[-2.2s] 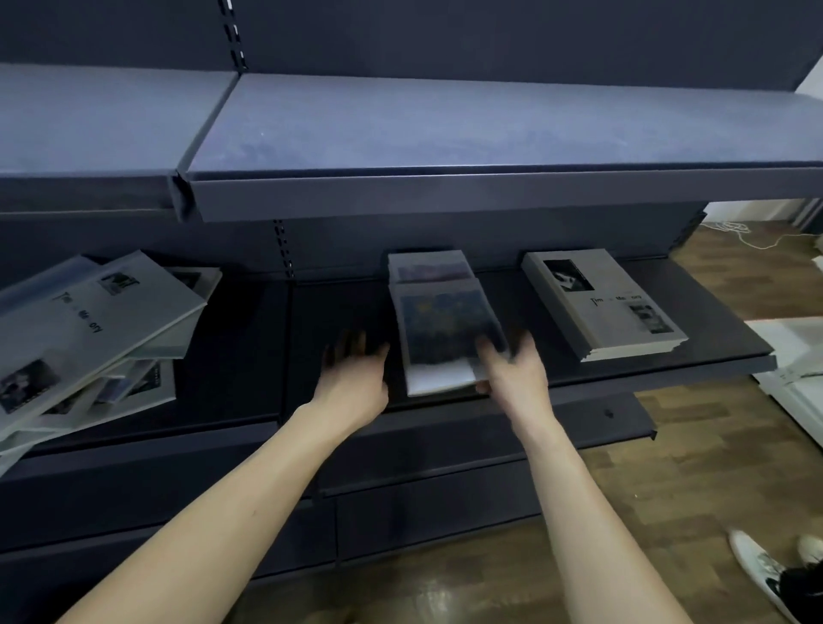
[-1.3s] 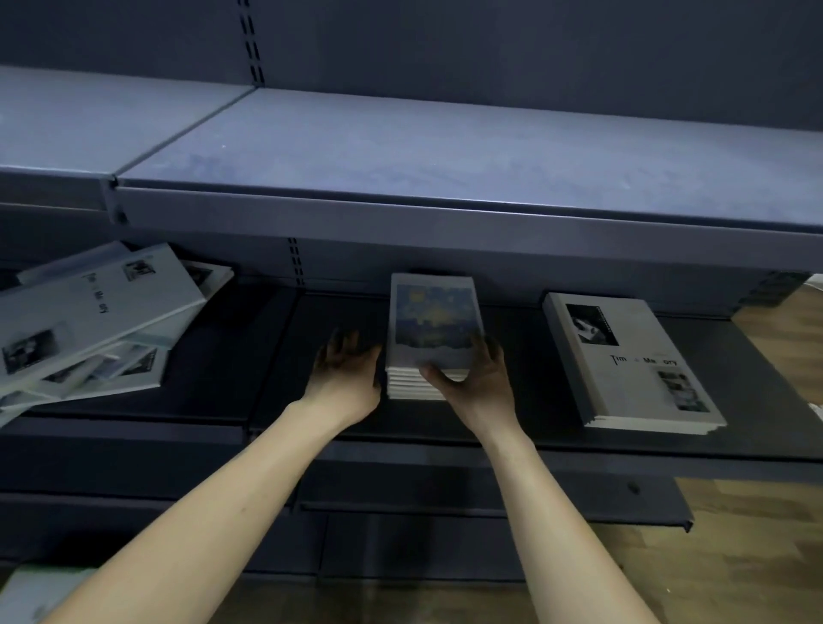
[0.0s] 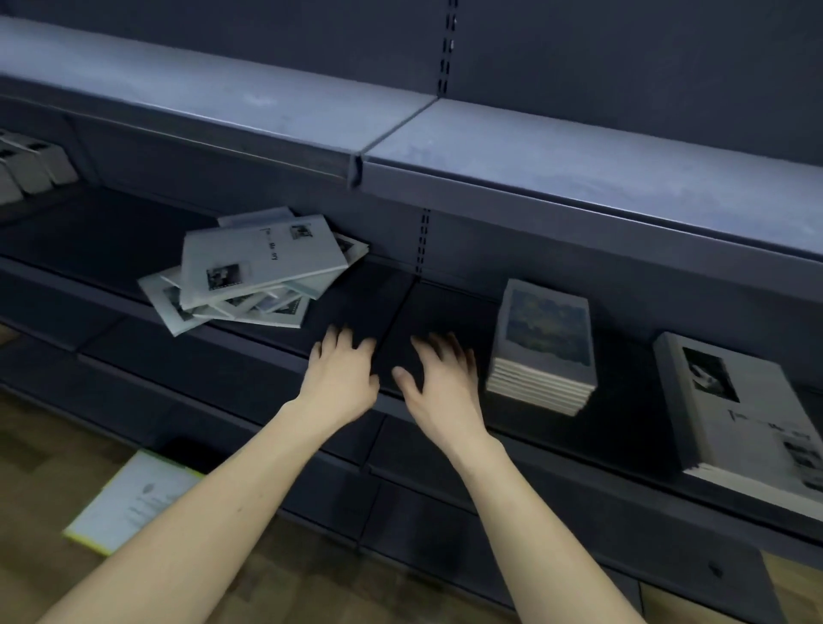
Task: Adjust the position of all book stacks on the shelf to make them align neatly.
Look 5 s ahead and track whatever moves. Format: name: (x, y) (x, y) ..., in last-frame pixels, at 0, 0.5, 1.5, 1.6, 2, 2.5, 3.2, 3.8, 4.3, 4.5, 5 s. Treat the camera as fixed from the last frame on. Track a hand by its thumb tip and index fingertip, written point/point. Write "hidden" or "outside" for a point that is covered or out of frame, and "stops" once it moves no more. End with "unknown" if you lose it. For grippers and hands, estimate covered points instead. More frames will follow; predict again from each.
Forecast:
Time Memory notebook with blue spine and two small photos: (261, 256) (261, 256) (263, 253) (263, 254) (313, 277) (313, 311) (331, 326) (447, 362) (613, 481) (658, 505) (713, 485)
left hand: (374, 373)/(370, 332) (241, 344)/(242, 313) (177, 292)/(191, 268) (186, 295)/(202, 269) (209, 308)/(217, 261) (210, 339)/(225, 290) (217, 358)/(240, 310) (335, 382)/(353, 328) (486, 468)/(507, 400) (540, 482)/(564, 414) (615, 497)/(639, 428)
right hand: (399, 364)/(414, 334) (253, 344)/(275, 315) (204, 272)/(232, 264) (211, 275)/(234, 267) (296, 295)/(325, 296) (279, 337)/(291, 327) (305, 356)/(325, 331) (445, 424)/(451, 392) (656, 616)/(658, 564) outside/(722, 597) (791, 579)/(788, 543)

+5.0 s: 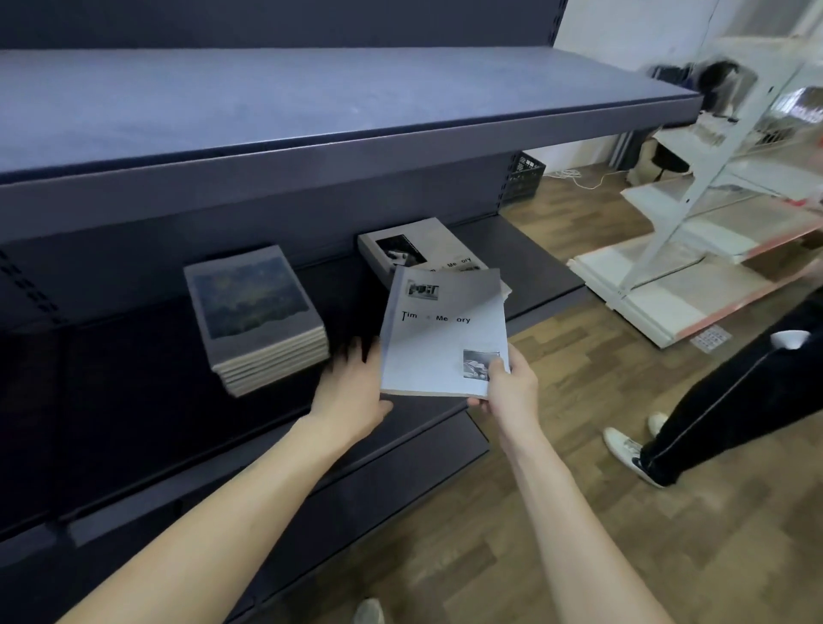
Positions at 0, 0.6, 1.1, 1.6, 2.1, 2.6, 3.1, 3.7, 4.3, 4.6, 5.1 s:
Time Memory notebook with blue spine and two small photos: (445, 331) (438, 294) (432, 278) (425, 272) (423, 272) (432, 262) stops
left hand: (391, 399)/(376, 334) (423, 358)/(394, 300) (439, 353)/(398, 302) (437, 336)/(397, 287) (438, 332)/(401, 290) (427, 364)/(385, 333) (323, 441)/(260, 413) outside outside outside outside
right hand: (498, 364)/(488, 342) (481, 305)/(505, 283) (489, 314)/(493, 277) (479, 303)/(486, 266) (479, 302)/(485, 264) (436, 325)/(430, 291) (326, 406)/(306, 376) outside outside outside outside

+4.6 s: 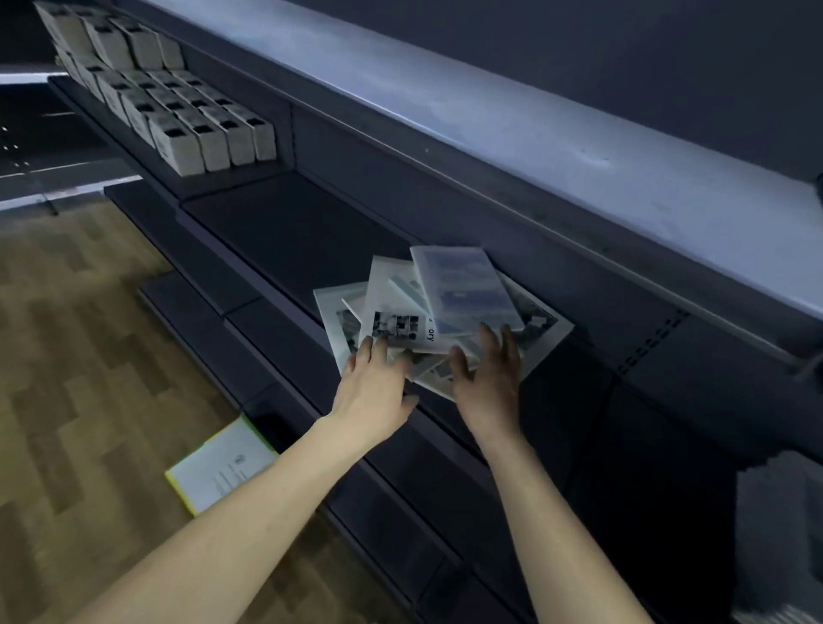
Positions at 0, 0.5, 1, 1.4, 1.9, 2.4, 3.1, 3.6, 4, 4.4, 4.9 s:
small blue Fine Day notebook: (464, 291) (459, 286) (469, 320) (475, 355) (478, 393) (608, 489) outside outside outside outside outside
left hand: (415, 393)/(408, 347) (401, 356)/(405, 309) (387, 366)/(400, 324) (378, 385)/(395, 344) (396, 410)/(426, 358) (480, 493)/(516, 427) outside outside outside/(768, 581) outside/(791, 572) outside/(782, 565)
right hand: (454, 350)/(479, 322) (455, 315)/(509, 306) (450, 347)/(519, 363) (465, 393)/(496, 398) (500, 435)/(495, 429) (654, 571)/(653, 546) outside outside outside outside outside

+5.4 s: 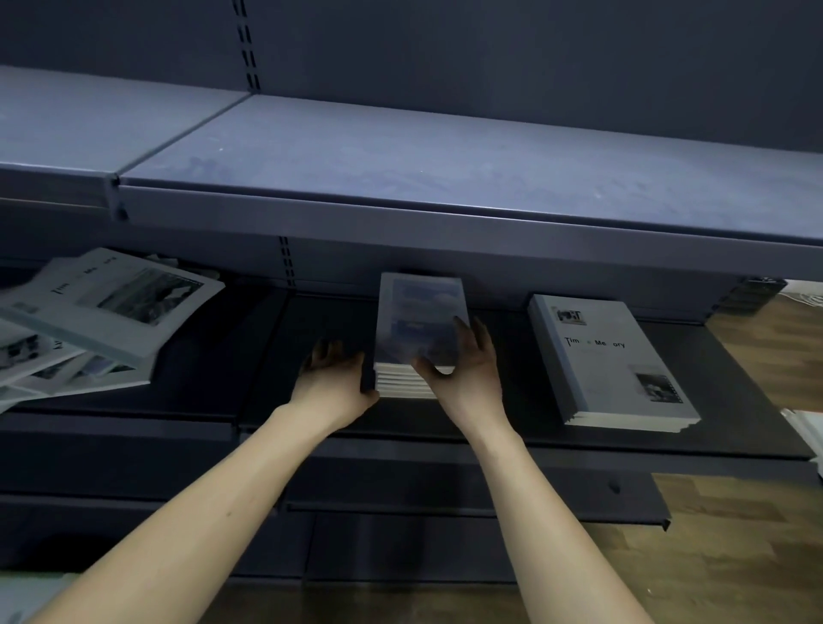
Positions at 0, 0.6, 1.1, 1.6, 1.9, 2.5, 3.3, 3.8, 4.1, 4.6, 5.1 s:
Time Memory notebook with green spine and large photo: (109, 302) (109, 302) (109, 302) (109, 302) (134, 306) (127, 317) (159, 336) (139, 354) (131, 347) (149, 359) (137, 376)
beige Time Memory notebook with photo collage: (28, 354) (28, 354) (28, 354) (28, 354) (28, 354) (28, 354) (28, 354) (78, 332) (72, 351) (76, 440) (78, 466)
left hand: (382, 388)/(366, 346) (283, 447)/(259, 397) (153, 459)/(124, 409) (26, 442)/(11, 390) (5, 422)/outside (51, 391)/(40, 356) (3, 378)/(17, 345) (20, 314)/(28, 282) (8, 320)/(7, 294) outside/(7, 330) outside/(8, 355)
right hand: (414, 355)/(457, 313) (292, 419)/(307, 371) (161, 431)/(182, 382) (75, 385)/(117, 349) (72, 379)/(107, 358) (116, 321)/(158, 291) (83, 365)/(150, 359) (85, 383)/(95, 383) (79, 378)/(91, 377) (107, 376)/(129, 376) (70, 402)/(130, 375)

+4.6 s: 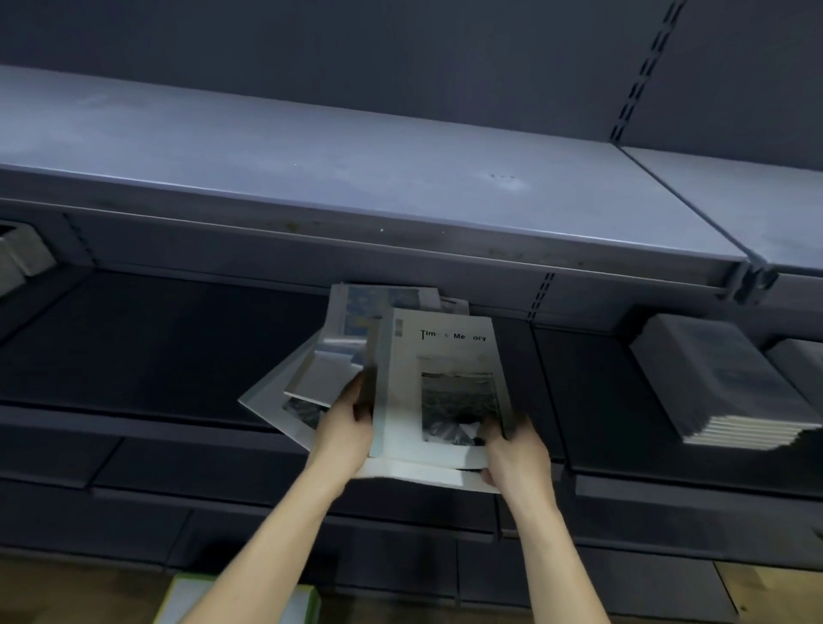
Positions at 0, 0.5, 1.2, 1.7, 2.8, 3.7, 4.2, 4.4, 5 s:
Time Memory notebook with green spine and large photo: (441, 390) (435, 407) (431, 428) (536, 485) outside outside outside outside outside
beige Time Memory notebook with photo collage: (418, 472) (430, 498) hidden hidden hidden hidden hidden hidden hidden
left hand: (372, 395)/(375, 364) (389, 426)/(379, 389) (372, 435)/(356, 399) (471, 476)/(465, 428) outside outside outside outside outside
right hand: (492, 417)/(494, 416) (473, 443)/(490, 414) (480, 449)/(477, 434) (604, 547)/(580, 527) outside outside outside outside outside

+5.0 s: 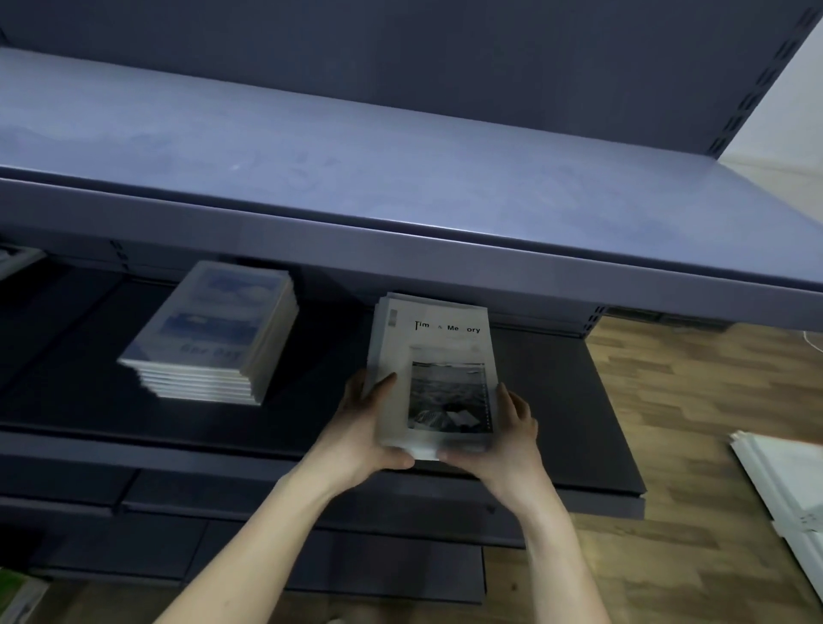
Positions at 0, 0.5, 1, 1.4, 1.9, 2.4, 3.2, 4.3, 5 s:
Time Memory notebook with green spine and large photo: (436, 374) (438, 363) (435, 363) (433, 355) (459, 342) stops
left hand: (414, 463)/(396, 366) (415, 433)/(386, 347) (410, 422)/(384, 353) (396, 431)/(377, 365) (265, 479)/(246, 427) outside outside outside outside
right hand: (438, 451)/(482, 380) (430, 441)/(473, 362) (427, 439)/(469, 365) (421, 432)/(461, 381) (284, 467)/(299, 413) outside/(7, 471) outside outside outside

